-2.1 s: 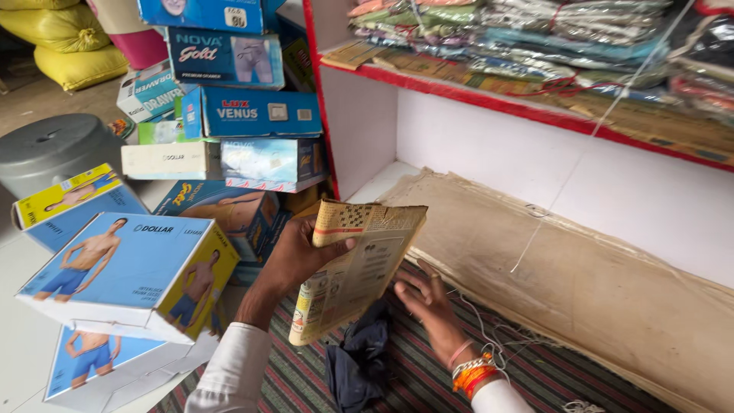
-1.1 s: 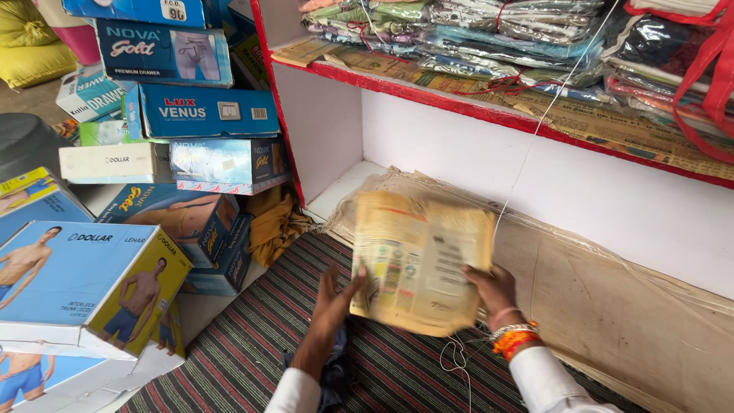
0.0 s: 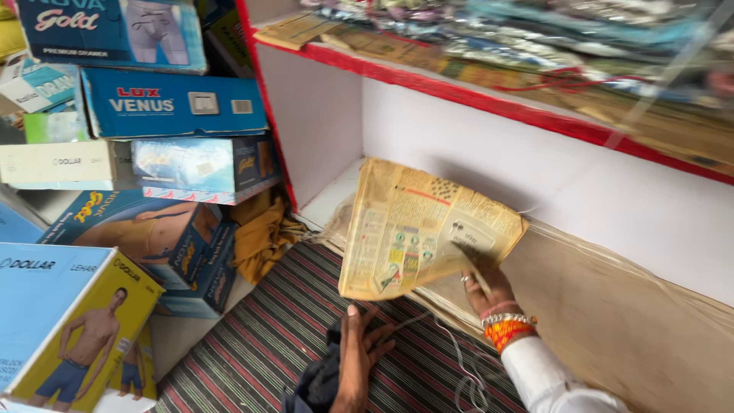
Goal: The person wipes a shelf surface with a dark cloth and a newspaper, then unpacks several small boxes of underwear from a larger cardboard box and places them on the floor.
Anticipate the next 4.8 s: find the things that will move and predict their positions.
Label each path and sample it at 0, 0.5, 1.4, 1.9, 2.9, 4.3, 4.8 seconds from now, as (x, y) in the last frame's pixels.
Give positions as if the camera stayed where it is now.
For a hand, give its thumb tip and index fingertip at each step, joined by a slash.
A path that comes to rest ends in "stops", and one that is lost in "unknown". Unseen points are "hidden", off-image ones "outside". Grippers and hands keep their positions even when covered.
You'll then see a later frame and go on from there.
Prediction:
folded yellowed newspaper: (424, 229) (395, 184) (393, 202) (381, 204) stops
dark cloth: (321, 379) (321, 379) (321, 379) (333, 369) (356, 349) (557, 326) (634, 374)
left hand: (351, 304)/(353, 307) (355, 300)/(353, 310) (378, 306)/(375, 312) (367, 303)/(366, 310) (338, 311)/(331, 303) (501, 307)/(504, 292) (489, 307)/(495, 290)
right hand: (486, 256)/(477, 252) (429, 219)/(436, 210) (426, 222)/(437, 210) (384, 252)/(397, 231) (439, 277)/(447, 247) (541, 336)/(564, 297) (658, 379)/(660, 359)

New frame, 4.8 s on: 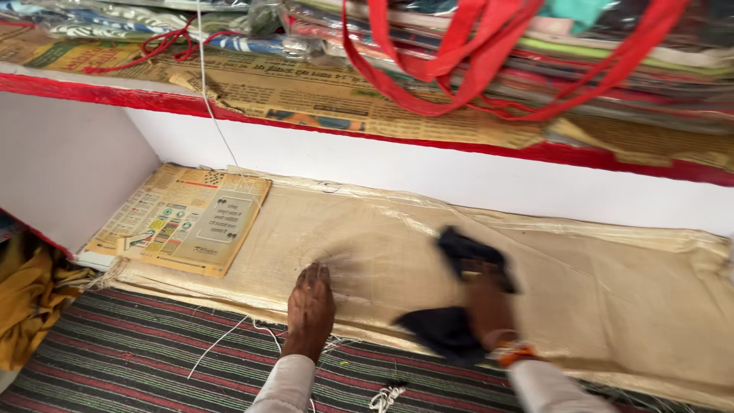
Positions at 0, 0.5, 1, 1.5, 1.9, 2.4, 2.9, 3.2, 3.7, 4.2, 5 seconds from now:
dark cloth: (464, 293) (498, 255) (469, 257) (656, 306) (570, 307) outside (669, 315) outside (625, 304) (355, 316) outside
left hand: (318, 284)/(322, 266) (316, 283)/(320, 265) (316, 287)/(312, 263) (374, 274)/(372, 251) (529, 310)/(514, 277) (533, 317)/(514, 281) (533, 319)/(514, 284) (533, 320)/(514, 284) (546, 284)/(519, 252) (349, 260)/(342, 234) outside
right hand: (476, 291)/(475, 273) (508, 266)/(502, 249) (470, 266)/(469, 244) (657, 311)/(672, 278) (560, 326)/(547, 303) outside (669, 310)/(662, 280) outside (628, 311)/(637, 286) (374, 262)/(346, 237) (61, 411)/(83, 395)

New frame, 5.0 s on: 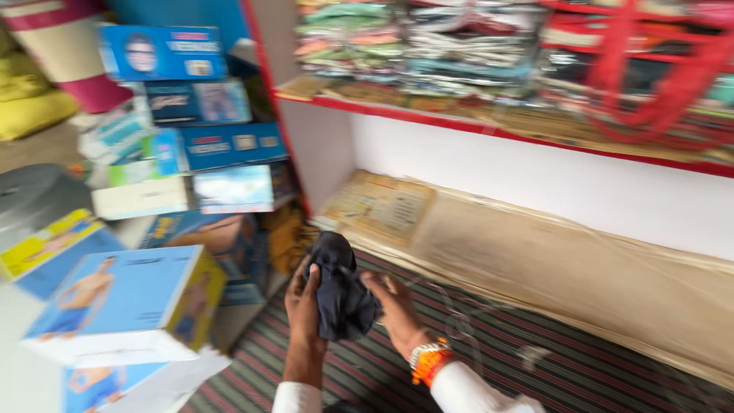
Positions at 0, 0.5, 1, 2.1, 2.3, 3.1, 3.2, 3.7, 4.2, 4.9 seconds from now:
dark cloth: (339, 287) (254, 368) (209, 371) (464, 391) (482, 384) (395, 383) (343, 362) (301, 366) stops
large blue and yellow Dollar carton: (132, 304) (132, 304) (132, 304) (396, 325) (416, 314) (465, 304) (456, 295) (448, 292) (456, 297) (459, 311)
left hand: (310, 267)/(312, 255) (191, 348)/(215, 358) (124, 319)/(179, 303) (424, 346)/(457, 334) (452, 334)/(468, 331) (411, 323)/(413, 320) (356, 311)/(335, 305) (440, 337)/(422, 241) (458, 352)/(431, 320) (449, 296)/(416, 279)
right hand: (367, 276)/(363, 277) (286, 312)/(273, 327) (323, 322)/(318, 320) (469, 304)/(457, 277) (484, 301)/(471, 261) (510, 313)/(511, 237) (505, 313)/(511, 235) (502, 340)/(505, 255) (507, 335)/(512, 256) (533, 329)/(518, 250)

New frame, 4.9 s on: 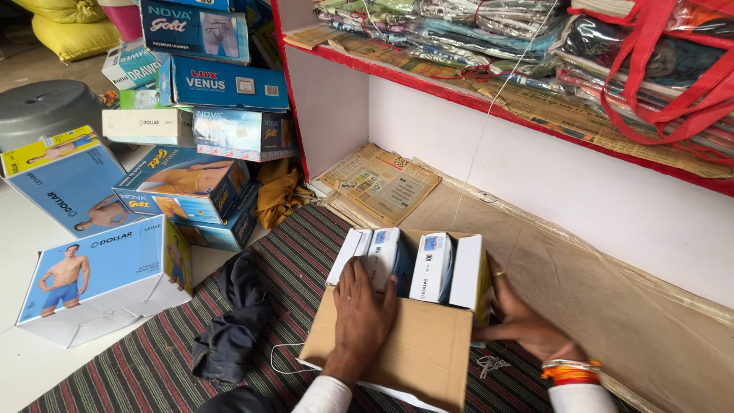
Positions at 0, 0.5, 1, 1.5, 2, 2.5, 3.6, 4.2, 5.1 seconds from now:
large blue and yellow Dollar carton: (404, 298) (419, 305) (425, 308) (405, 287) (401, 279) (407, 266) (412, 269) (419, 257) (401, 255)
pair of small blue underwear boxes: (381, 255) (381, 255) (381, 255) (381, 255) hidden hidden (351, 270) (279, 293) (280, 261)
small blue underwear box: (431, 268) (431, 268) (431, 268) (431, 268) hidden hidden hidden hidden (359, 275)
left hand: (397, 280)/(368, 256) (379, 289)/(374, 254) (365, 271)/(354, 255) (328, 258)/(331, 250) (335, 264)/(322, 267) (359, 294)/(352, 285) (413, 321)/(362, 280) (254, 308)/(253, 290) (382, 283)/(355, 266)
right hand: (479, 335)/(488, 251) (491, 296)/(508, 259) (514, 289)/(506, 282) (483, 261)/(477, 246) (396, 365)/(409, 358) (425, 323)/(446, 283) (430, 319)/(454, 287) (452, 297)/(458, 259) (413, 304)/(416, 270)

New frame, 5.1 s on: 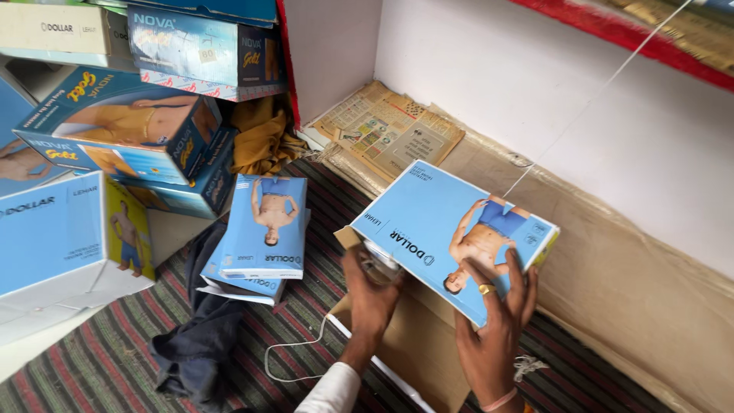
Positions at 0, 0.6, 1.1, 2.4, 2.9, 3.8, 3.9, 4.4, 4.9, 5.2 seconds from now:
dark cloth: (201, 333) (201, 333) (165, 373) (398, 271) (522, 276) (458, 242) (421, 265) (445, 299) (287, 310) (449, 284)
large blue and yellow Dollar carton: (453, 247) (465, 243) (456, 245) (447, 268) (411, 275) (420, 315) (423, 315) (432, 320) (461, 274) (471, 257)
small blue underwear box: (381, 262) (270, 250) (188, 247) stops
left hand: (407, 269)/(370, 245) (218, 263)/(199, 267) (217, 302)/(180, 290) (322, 221)/(319, 195) (585, 302)/(563, 229) (488, 240)/(465, 195) (447, 244)/(426, 209) (498, 336)/(487, 285) (276, 267)/(250, 244) (489, 292)/(477, 246)
right hand: (455, 303)/(466, 263) (486, 297)/(499, 261) (464, 300)/(493, 259) (485, 295)/(448, 283) (561, 280)/(508, 253) (554, 288)/(491, 266) (544, 285)/(485, 267) (528, 289)/(478, 267) (488, 301)/(478, 259) (439, 325)/(434, 302)

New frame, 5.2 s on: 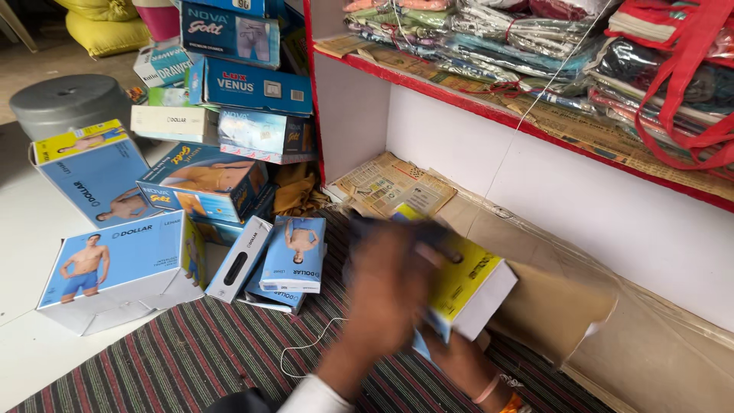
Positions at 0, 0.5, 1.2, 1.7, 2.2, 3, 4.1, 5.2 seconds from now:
dark cloth: (390, 252) (389, 254) (335, 246) (361, 284) (328, 256) (300, 245) (351, 232) (379, 306)
large blue and yellow Dollar carton: (450, 281) (431, 293) (436, 278) (423, 299) (404, 307) (365, 293) (395, 258) (440, 276)
left hand: (423, 269)/(418, 242) (423, 279)/(420, 241) (322, 216)/(343, 218) (356, 262)/(353, 251) (337, 253)/(329, 226) (283, 220)/(293, 215) (400, 276)/(396, 250) (404, 306)/(391, 285)
right hand: (422, 335)/(420, 317) (414, 343)/(414, 324) (453, 296)/(447, 291) (483, 250)/(474, 252) (453, 264)/(430, 252) (375, 261)/(359, 256) (408, 292)/(393, 282) (436, 360)/(432, 333)

